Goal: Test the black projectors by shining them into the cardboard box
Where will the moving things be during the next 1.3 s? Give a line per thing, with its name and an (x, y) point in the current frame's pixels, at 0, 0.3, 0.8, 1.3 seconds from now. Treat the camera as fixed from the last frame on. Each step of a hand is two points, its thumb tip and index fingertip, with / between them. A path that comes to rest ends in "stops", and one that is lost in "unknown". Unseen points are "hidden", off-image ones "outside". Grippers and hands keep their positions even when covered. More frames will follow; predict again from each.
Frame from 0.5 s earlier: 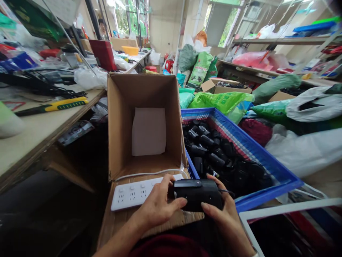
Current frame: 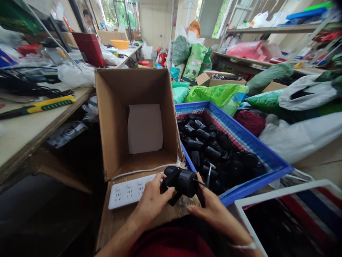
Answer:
black projector with cord: (181, 181) (185, 179) (185, 169) (154, 155)
left hand: (173, 187)/(172, 181) (174, 185)/(174, 179) (162, 178)/(160, 171) (134, 166)/(131, 159)
right hand: (190, 205)/(190, 183) (212, 204)/(213, 190) (184, 184)/(181, 179) (171, 173)/(170, 175)

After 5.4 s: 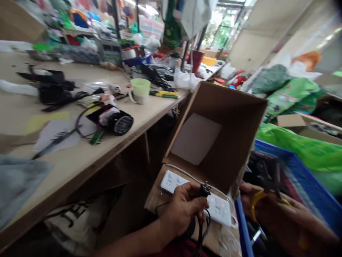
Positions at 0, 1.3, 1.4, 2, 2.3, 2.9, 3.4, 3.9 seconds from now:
yellow-handled pliers: (274, 193) (270, 242) (269, 241) (270, 242) (270, 241) (267, 240) (275, 240) (270, 243)
left hand: (211, 200)/(204, 193) (250, 224)/(252, 221) (249, 221)/(250, 220) (252, 222)/(249, 218) (249, 220)/(247, 224) (246, 215)/(239, 224) (242, 209)/(232, 201) (249, 217)/(244, 218)
right hand: (267, 192)/(243, 187) (272, 253)/outside (271, 252)/outside (268, 245)/outside (268, 244)/outside (269, 245)/outside (280, 251)/outside (270, 248)/outside

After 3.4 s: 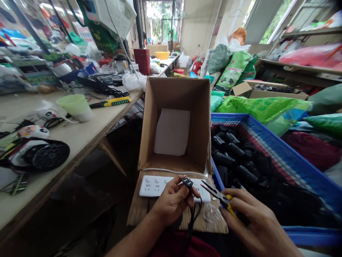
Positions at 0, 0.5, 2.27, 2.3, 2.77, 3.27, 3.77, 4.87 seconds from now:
black projector with cord: hidden hidden hidden hidden (161, 211) (177, 214) (167, 198) (174, 168)
yellow-handled pliers: (224, 200) (221, 205) (4, 212) (4, 212) (4, 212) (4, 212) (4, 212) hidden
left hand: (190, 188)/(188, 183) (198, 192)/(200, 193) (187, 179)/(183, 174) (189, 180)/(184, 174) (189, 189)/(189, 177) (162, 211)/(164, 209) (151, 192)/(153, 187) (164, 162)/(162, 159)
right hand: (225, 208)/(225, 215) (220, 210)/(220, 220) (163, 187)/(152, 188) (175, 185)/(163, 186) (209, 192)/(197, 185) (223, 187)/(220, 183) (200, 187)/(196, 187) (203, 186)/(197, 185)

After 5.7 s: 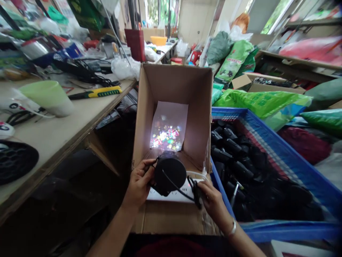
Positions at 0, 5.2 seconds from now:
black projector with cord: (169, 175) (207, 195)
left hand: (157, 169)/(156, 162) (209, 239)/(193, 185)
right hand: (200, 189)/(195, 187) (222, 204)/(199, 209)

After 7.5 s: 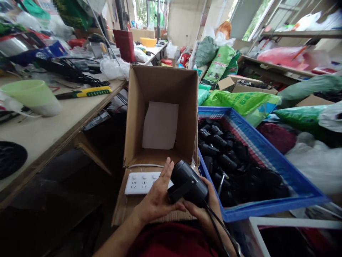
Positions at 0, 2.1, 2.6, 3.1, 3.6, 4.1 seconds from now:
black projector with cord: hidden (269, 177) (270, 177) (273, 165) (217, 181) (202, 172)
right hand: (185, 199)/(198, 176) (273, 177)/(275, 177) (260, 175)/(261, 176) (296, 166)/(291, 175) (227, 193)/(228, 162) (206, 182)/(218, 158)

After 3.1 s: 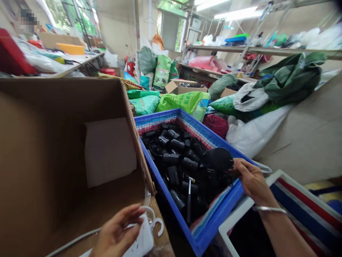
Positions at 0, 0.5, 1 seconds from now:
black projector with cord: (218, 164) (160, 244) (142, 233)
left hand: (144, 223)/(144, 202) outside/(142, 236) outside/(123, 231)
right hand: (233, 160)/(232, 169) outside/(172, 195) (146, 253)/(159, 196)

